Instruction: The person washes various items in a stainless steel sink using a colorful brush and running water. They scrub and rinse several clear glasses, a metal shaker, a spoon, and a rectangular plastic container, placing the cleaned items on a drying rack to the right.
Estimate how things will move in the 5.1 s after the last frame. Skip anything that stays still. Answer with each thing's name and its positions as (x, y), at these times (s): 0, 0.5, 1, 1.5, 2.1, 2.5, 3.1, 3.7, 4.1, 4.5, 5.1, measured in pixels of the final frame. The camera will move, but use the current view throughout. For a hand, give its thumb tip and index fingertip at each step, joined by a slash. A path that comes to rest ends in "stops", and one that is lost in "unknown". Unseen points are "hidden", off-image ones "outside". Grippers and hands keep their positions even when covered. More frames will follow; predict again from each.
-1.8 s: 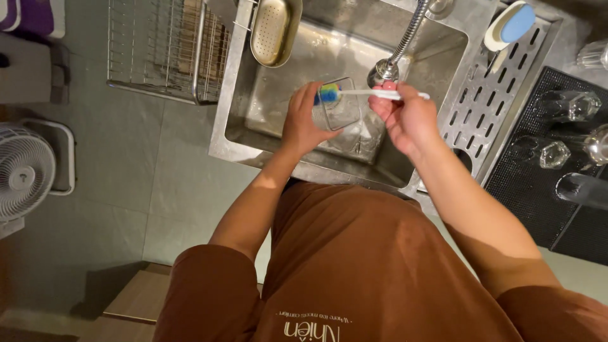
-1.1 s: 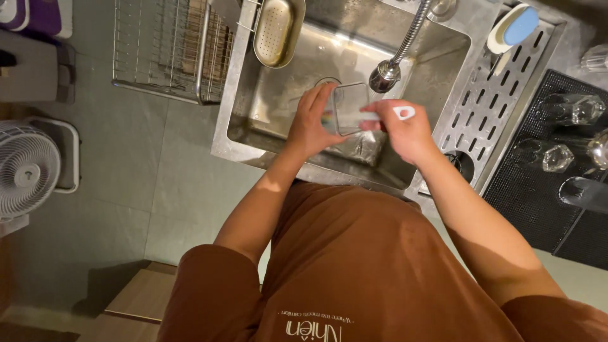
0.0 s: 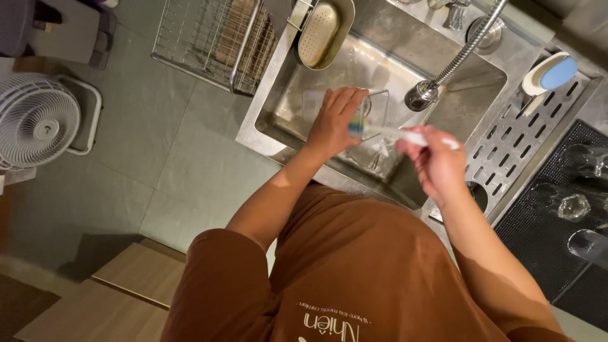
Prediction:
white-handled brush with rainbow sponge head: (403, 135) (401, 126) (379, 121) (417, 115) outside hidden hidden hidden hidden hidden hidden
clear rectangular plastic container: (366, 115) (371, 116) (369, 113) (376, 107) (402, 116) (390, 116) (372, 119) (398, 130) (395, 131) (375, 128) (386, 124)
left hand: (355, 147)/(367, 93) (362, 146)/(368, 91) (378, 140)/(370, 90) (373, 135)/(361, 89) (409, 141)/(398, 95) (387, 154)/(390, 103) (370, 153)/(379, 99) (391, 160)/(401, 114) (385, 143)/(399, 103) (377, 148)/(394, 111) (382, 152)/(383, 99)
right hand: (430, 126)/(420, 129) (405, 119)/(399, 117) (376, 112)/(370, 117) (443, 109)/(430, 110) (542, 47)/(531, 48) (380, 120)/(378, 122) (369, 115)/(366, 142) (334, 138)/(325, 141) (398, 145)/(384, 146) (384, 113)/(386, 112) (377, 127)/(383, 134)

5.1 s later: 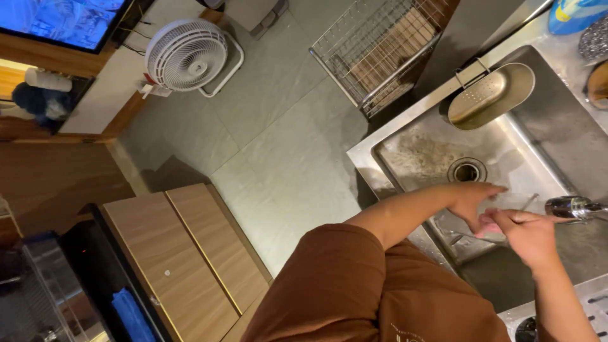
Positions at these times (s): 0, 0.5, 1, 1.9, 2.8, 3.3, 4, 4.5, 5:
clear rectangular plastic container: (499, 214) (503, 222) (492, 200) (485, 213) (479, 204) (467, 198) (477, 192) (478, 212) (492, 209)
left hand: (477, 237)/(507, 187) (481, 252)/(518, 200) (477, 222)/(494, 177) (456, 230)/(487, 193) (435, 210)/(455, 180) (455, 175)/(447, 167) (433, 200)/(465, 165) (435, 186)/(430, 164) (437, 179)/(428, 171)
right hand: (491, 213)/(492, 222) (481, 214)/(482, 217) (505, 211)/(492, 200) (494, 194)/(486, 198) (482, 222)/(480, 223) (490, 205)/(486, 214) (496, 206)/(490, 199) (474, 215)/(482, 224) (489, 218)/(490, 230)

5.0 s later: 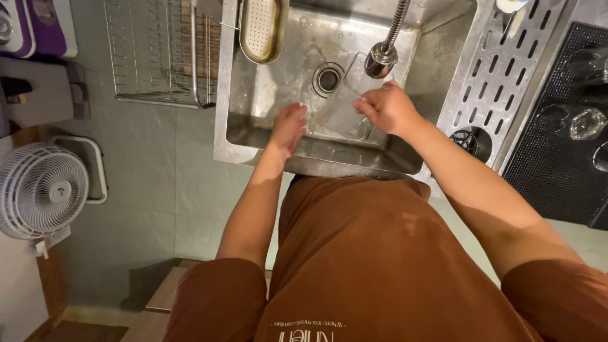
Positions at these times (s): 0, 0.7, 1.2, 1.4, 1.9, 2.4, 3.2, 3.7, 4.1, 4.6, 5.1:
clear rectangular plastic container: (350, 97) (338, 92) (336, 105) (320, 111) (271, 106) (147, 54) outside hidden hidden hidden hidden
thin metal spoon: hidden hidden hidden hidden hidden hidden (351, 96) (351, 96) (356, 105) (361, 116) (372, 109)
left hand: (305, 106)/(298, 104) (315, 107)/(302, 101) (322, 146)/(290, 98) (319, 145)/(275, 99) (280, 155)/(212, 134) (147, 50)/(96, 51) outside (179, 102)/(162, 88) (248, 144)/(248, 134) (352, 105)/(338, 105) (343, 103)/(338, 101)
right hand: (354, 106)/(364, 113) (344, 99)/(348, 103) (373, 96)/(366, 103) (364, 100)/(359, 106) (368, 109)/(366, 99) (371, 147)/(388, 135) (337, 166)/(348, 155) (361, 119)/(377, 113) (345, 128)/(346, 103) (357, 111)/(367, 103) (370, 96)/(368, 100)

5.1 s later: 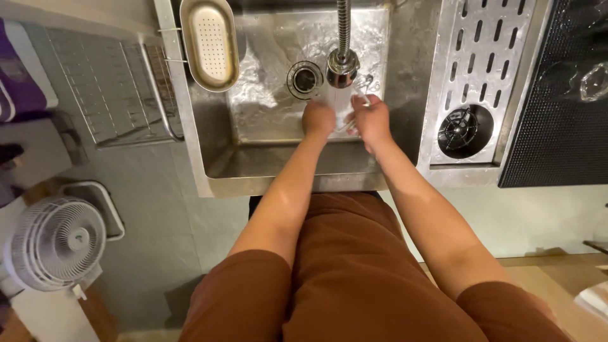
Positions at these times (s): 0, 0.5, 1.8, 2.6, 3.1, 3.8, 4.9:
small clear plastic lid: (336, 112) (310, 92) hidden hidden hidden hidden hidden
thin metal spoon: (359, 109) hidden (324, 100) (353, 109) (327, 102) (318, 99) (319, 89)
left hand: (328, 107)/(323, 104) (306, 97)/(306, 83) (144, 154)/(123, 144) (260, 167)/(254, 158) (323, 108)/(321, 107) (310, 107)/(314, 104) (311, 99)/(315, 99)
right hand: (354, 97)/(353, 101) (336, 152)/(338, 132) (343, 81)/(338, 86) (366, 82)/(368, 78) (337, 101)/(336, 88) (328, 103)/(322, 95) (327, 94)/(325, 80)

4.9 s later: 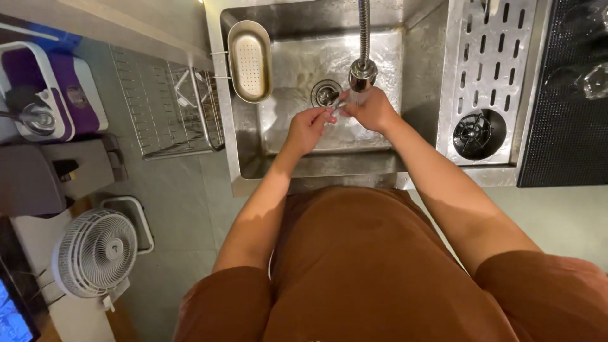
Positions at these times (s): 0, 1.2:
thin metal spoon: (336, 105) (354, 96)
left hand: (329, 114)/(333, 113) (363, 89)/(364, 82)
right hand: (344, 108)/(341, 97) (357, 94)/(350, 100)

